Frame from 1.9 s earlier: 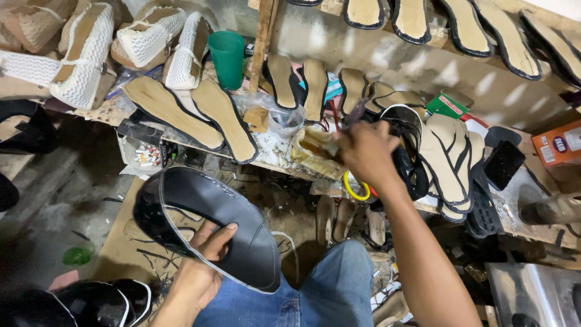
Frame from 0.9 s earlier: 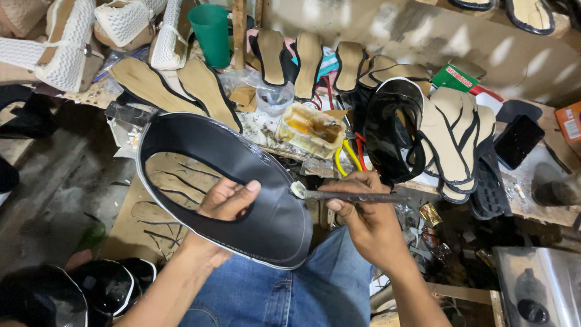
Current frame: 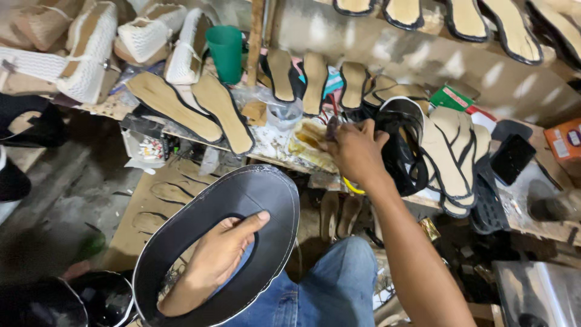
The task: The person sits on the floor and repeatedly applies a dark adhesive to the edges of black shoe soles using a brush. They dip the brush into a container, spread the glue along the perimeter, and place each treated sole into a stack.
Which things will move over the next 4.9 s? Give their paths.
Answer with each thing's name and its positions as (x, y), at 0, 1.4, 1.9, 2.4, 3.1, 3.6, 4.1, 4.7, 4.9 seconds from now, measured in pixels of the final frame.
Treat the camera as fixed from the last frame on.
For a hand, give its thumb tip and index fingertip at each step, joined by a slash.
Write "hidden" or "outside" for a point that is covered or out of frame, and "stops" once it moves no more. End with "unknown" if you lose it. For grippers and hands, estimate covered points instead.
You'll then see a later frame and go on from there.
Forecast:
glue brush with dark handle: (333, 129) (354, 219) (344, 170) (349, 115) (374, 196) (363, 227) (352, 197) (342, 203) (338, 185)
glossy black shoe upper with white trim: (218, 243) (232, 206) (252, 189) (235, 199) (278, 193) (282, 162) (281, 132) (260, 139) (272, 159)
left hand: (258, 211)/(245, 233) (245, 160)/(253, 161) (272, 195)/(268, 181) (257, 205)/(254, 187) (284, 188)/(276, 173) (285, 151)/(270, 138) (283, 129)/(284, 105) (248, 126)/(242, 103) (255, 145)/(253, 120)
right hand: (328, 141)/(338, 144) (328, 223)/(321, 212) (324, 187)/(337, 157) (335, 133)/(339, 135) (351, 196)/(351, 177) (338, 224)/(337, 208) (332, 208)/(329, 201) (315, 213)/(312, 209) (314, 194)/(309, 187)

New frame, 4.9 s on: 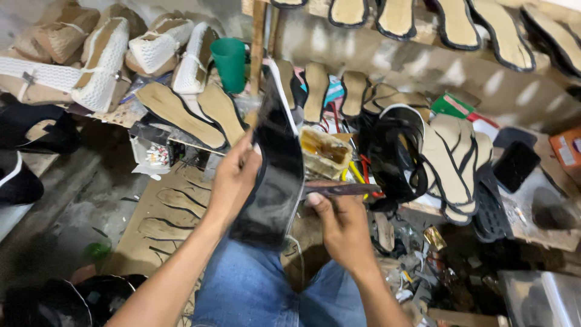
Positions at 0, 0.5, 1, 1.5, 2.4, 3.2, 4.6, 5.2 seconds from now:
glue brush with dark handle: (338, 190) (338, 169) (274, 177) (161, 216) (349, 202) (446, 231) (337, 130) (347, 188)
glossy black shoe upper with white trim: (272, 163) (233, 195) (200, 158) (65, 283) (51, 305) stops
glossy black shoe upper with white trim: (399, 153) (399, 153) (399, 153) (399, 153) (399, 153) (366, 175) (193, 255) (215, 246)
left hand: (257, 151)/(255, 127) (248, 190)/(256, 185) (217, 204)/(225, 190) (45, 325)/(49, 306) (225, 225)/(225, 221) (330, 208)/(338, 194) (239, 208)/(234, 195) (264, 199)/(259, 174)
right hand: (314, 198)/(309, 192) (320, 165)/(323, 143) (230, 209)/(288, 153) (141, 248)/(165, 194) (321, 202)/(365, 179) (417, 223)/(463, 211) (325, 143)/(337, 149) (328, 196)/(321, 194)

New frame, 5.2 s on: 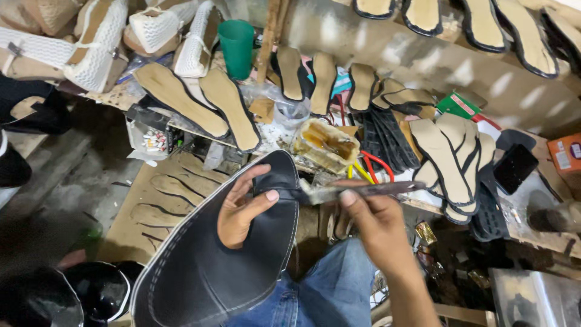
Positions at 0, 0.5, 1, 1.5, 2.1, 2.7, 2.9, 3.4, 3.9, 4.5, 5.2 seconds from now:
glue brush with dark handle: (363, 190) (348, 218) (349, 218) (329, 215) (344, 169) (375, 114) (383, 144) (361, 209) (361, 200) (341, 214) (330, 181)
glossy black shoe upper with white trim: (222, 245) (245, 237) (249, 246) (246, 248) (249, 245) (220, 251) (243, 241) (278, 231) (276, 233) (268, 235) (237, 210)
left hand: (274, 196)/(269, 168) (270, 200)/(266, 173) (272, 208)/(265, 177) (264, 186)/(247, 170) (256, 213)/(254, 184) (245, 220)/(241, 186) (259, 209)/(251, 175) (288, 206)/(278, 201) (280, 210)/(274, 196) (277, 214)/(272, 190) (258, 207)/(256, 216)
right hand: (344, 197)/(335, 194) (326, 220)/(327, 207) (327, 213)/(327, 196) (311, 226)/(326, 186) (330, 176)/(342, 145) (358, 122)/(365, 130) (369, 153)/(371, 165) (334, 200)/(336, 182) (340, 206)/(339, 195) (326, 216)/(325, 201) (329, 190)/(328, 157)

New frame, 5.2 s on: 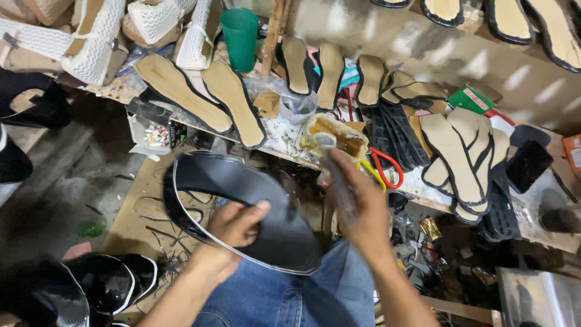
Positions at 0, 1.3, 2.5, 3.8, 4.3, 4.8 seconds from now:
glue brush with dark handle: (338, 179) (367, 199) (353, 122) (386, 202) (355, 219) (361, 177)
glossy black shoe upper with white trim: (243, 211) (260, 222) (211, 247) (225, 242) (252, 231) (256, 217)
left hand: (264, 205)/(261, 214) (295, 213)/(284, 231) (255, 204)/(250, 238) (270, 203)/(291, 196) (251, 175)/(269, 171) (273, 210)/(258, 219)
right hand: (337, 188)/(336, 154) (346, 205)/(340, 192) (340, 137)/(349, 139) (357, 206)/(358, 201) (337, 227)/(343, 198) (353, 181)/(354, 162)

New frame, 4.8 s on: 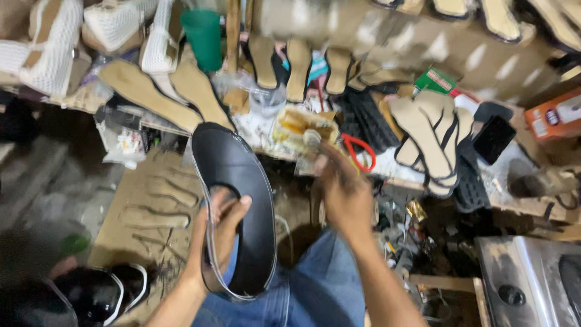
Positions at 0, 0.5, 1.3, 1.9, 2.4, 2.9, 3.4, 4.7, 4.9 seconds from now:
glue brush with dark handle: (331, 162) (319, 99) (349, 187) (339, 219) (341, 208) (339, 158) (321, 243) (334, 208) (363, 205)
glossy black shoe upper with white trim: (234, 211) (226, 223) (243, 208) (239, 195) (225, 189) (238, 199) (232, 181) (258, 153) (296, 151)
left hand: (250, 202)/(237, 213) (244, 205)/(244, 210) (261, 179)/(253, 191) (258, 177)/(253, 175) (230, 167)/(229, 163) (239, 177)/(236, 163) (232, 166)/(237, 160) (248, 183)/(249, 162) (265, 214)/(277, 200)
right hand: (324, 165)/(324, 148) (309, 114)/(320, 119) (329, 193)/(323, 184) (317, 223)/(315, 208) (329, 208)/(320, 209) (320, 168)/(317, 167) (295, 257)/(291, 243) (275, 239)/(352, 177) (310, 225)/(380, 174)

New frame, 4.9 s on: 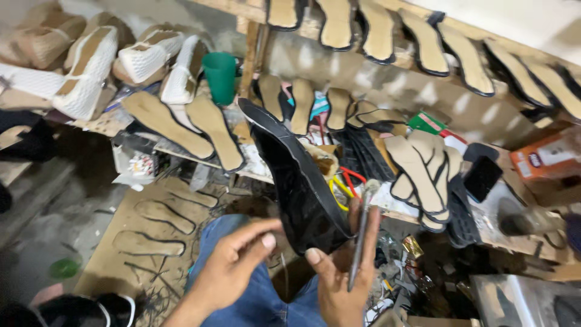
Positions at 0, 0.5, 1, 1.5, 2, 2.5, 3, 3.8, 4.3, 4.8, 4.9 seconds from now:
glue brush with dark handle: (360, 234) (427, 246) (291, 212) (275, 212) (274, 222) (275, 218) (297, 230) (498, 214) (446, 150) (324, 153) (315, 141)
glossy black shoe upper with white trim: (300, 182) (358, 170) (134, 222) outside outside outside outside hidden hidden hidden hidden
left hand: (268, 240)/(279, 227) (298, 267)/(305, 235) (111, 264)/(120, 252) outside outside outside outside (198, 219)/(204, 212) (174, 230)/(180, 222) (194, 233)/(200, 227) (186, 229)/(193, 222)
right hand: (311, 251)/(377, 207) (354, 252)/(457, 218) (271, 237)/(298, 191) (263, 226)/(277, 190) (265, 236)/(272, 201) (265, 231)/(276, 199) (288, 227)/(287, 215) (473, 202)/(484, 202) (418, 150)/(427, 126) (325, 164)/(317, 144) (323, 159)/(315, 139)

